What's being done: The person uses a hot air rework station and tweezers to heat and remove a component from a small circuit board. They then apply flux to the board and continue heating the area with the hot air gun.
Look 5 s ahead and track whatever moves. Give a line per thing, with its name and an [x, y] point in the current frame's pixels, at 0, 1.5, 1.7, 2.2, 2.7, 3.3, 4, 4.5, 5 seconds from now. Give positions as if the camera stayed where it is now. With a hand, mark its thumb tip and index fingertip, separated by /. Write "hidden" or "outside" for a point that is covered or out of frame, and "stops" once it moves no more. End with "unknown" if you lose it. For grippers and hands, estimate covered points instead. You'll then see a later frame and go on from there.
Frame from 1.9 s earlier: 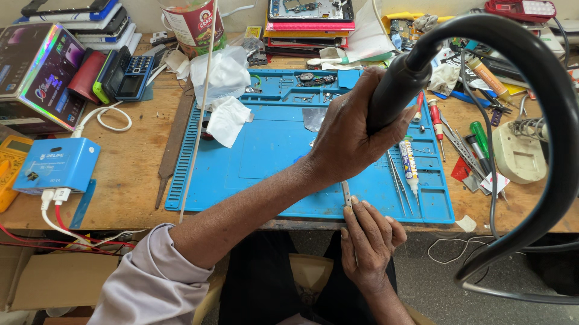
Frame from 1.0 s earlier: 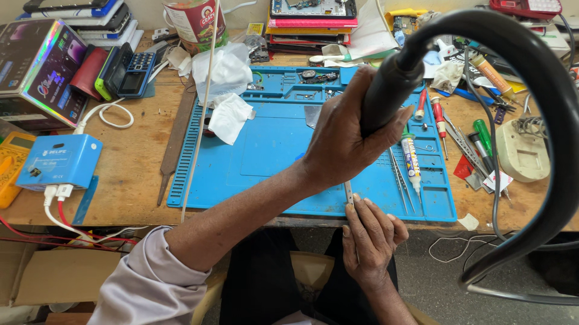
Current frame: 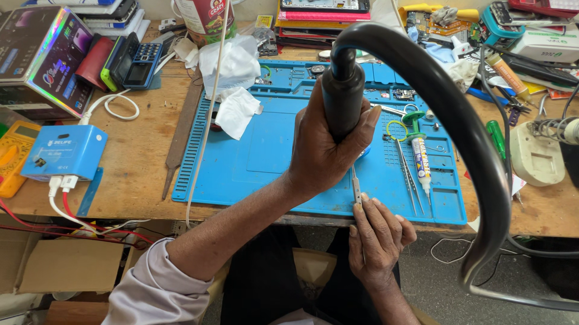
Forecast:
black hot air gun with hose: [343, 99] [347, 102] [347, 103] [347, 103] [343, 104] [336, 99] [337, 99] [345, 90] [349, 85]
left hand: [376, 117]/[360, 93] [378, 119]/[364, 94] [380, 119]/[363, 98] [379, 120]/[363, 98] [379, 121]/[361, 97] [372, 117]/[355, 93] [372, 117]/[354, 91] [379, 107]/[362, 88] [382, 103]/[365, 78]

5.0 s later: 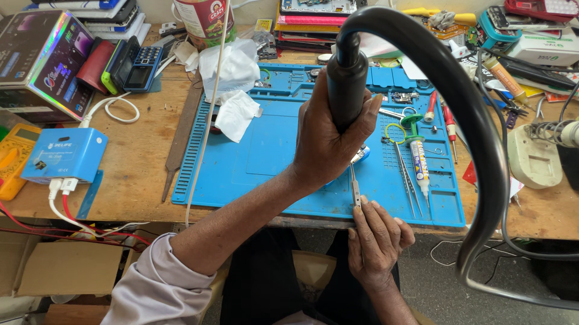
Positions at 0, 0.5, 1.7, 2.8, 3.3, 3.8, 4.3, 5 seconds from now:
black hot air gun with hose: [346, 88] [368, 90] [450, 101] [480, 112] [485, 112] [489, 111] [487, 111] [483, 110]
left hand: [379, 106]/[362, 81] [397, 107]/[378, 86] [459, 134]/[451, 106] [475, 144]/[472, 116] [480, 146]/[476, 115] stops

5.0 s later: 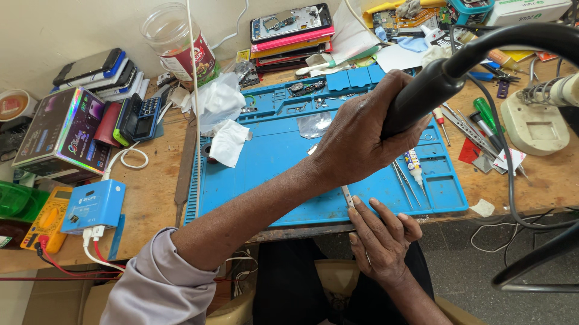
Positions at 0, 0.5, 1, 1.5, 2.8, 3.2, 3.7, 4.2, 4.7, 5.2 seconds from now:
black hot air gun with hose: [422, 97] [428, 100] [429, 97] [427, 93] [414, 87] [408, 84] [395, 82] [366, 77] [358, 75] [343, 75]
left hand: [428, 127]/[418, 101] [434, 131]/[421, 105] [432, 130]/[421, 100] [432, 124]/[424, 97] [423, 117]/[410, 93] [420, 114]/[405, 90] [407, 113]/[389, 90] [389, 101]/[372, 82] [383, 97]/[362, 84] [369, 96]/[351, 81]

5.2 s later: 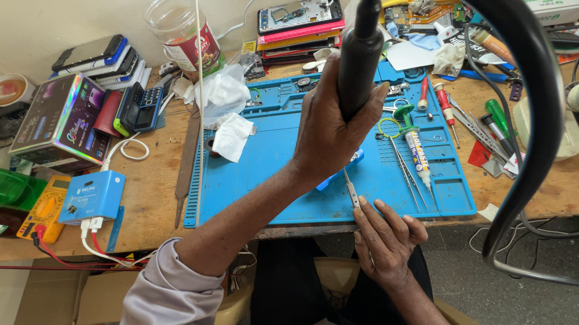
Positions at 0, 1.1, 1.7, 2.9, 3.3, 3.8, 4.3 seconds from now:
black hot air gun with hose: [358, 70] [321, 79] [323, 71] [343, 68] [354, 67] [355, 73] [324, 82]
left hand: [385, 93]/[366, 76] [356, 101]/[337, 77] [357, 92]/[338, 66] [372, 88]/[354, 76] [384, 91]/[364, 77] [384, 96]/[364, 81] [358, 103]/[339, 80]

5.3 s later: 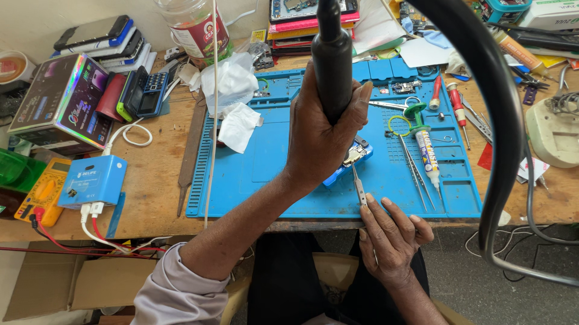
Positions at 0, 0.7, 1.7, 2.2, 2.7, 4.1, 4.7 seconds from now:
black hot air gun with hose: [333, 72] [331, 73] [318, 85] [319, 81] [321, 79] [325, 76] [327, 74]
left hand: [370, 95]/[352, 74] [367, 93]/[348, 71] [345, 101]/[327, 91] [348, 97]/[329, 87] [348, 95]/[329, 88] [353, 93]/[334, 81] [356, 90]/[334, 80]

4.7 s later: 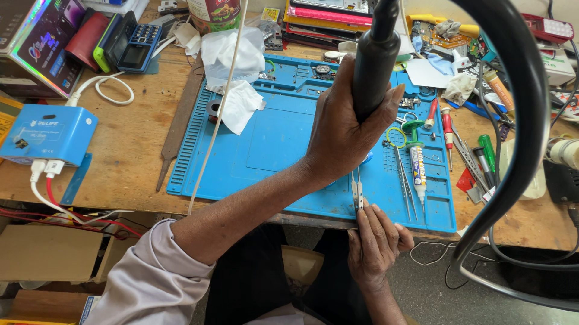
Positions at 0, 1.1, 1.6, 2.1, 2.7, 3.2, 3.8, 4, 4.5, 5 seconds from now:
black hot air gun with hose: [375, 72] [375, 70] [362, 72] [356, 79] [358, 79] [359, 80] [471, 46] [528, 34] [536, 34] outside
steel tweezers with holes: [358, 197] [360, 198] [363, 203] [363, 202] [369, 193] [372, 195] [387, 210] [429, 215] [452, 207] outside
left hand: [400, 96]/[379, 81] [399, 93]/[380, 76] [390, 94]/[371, 76] [386, 101]/[369, 77] [385, 101]/[365, 85] [382, 104]/[366, 85] [410, 122]/[374, 70] [488, 128]/[483, 29] [475, 88]/[510, 5] outside
right hand: [350, 229]/[360, 214] [350, 228]/[360, 212] [358, 233]/[367, 214] [360, 231]/[365, 215] [365, 220]/[372, 207] [371, 218]/[373, 210] [383, 235]/[389, 233] [422, 213]/[429, 213] [439, 225]/[440, 209] [516, 315]/outside

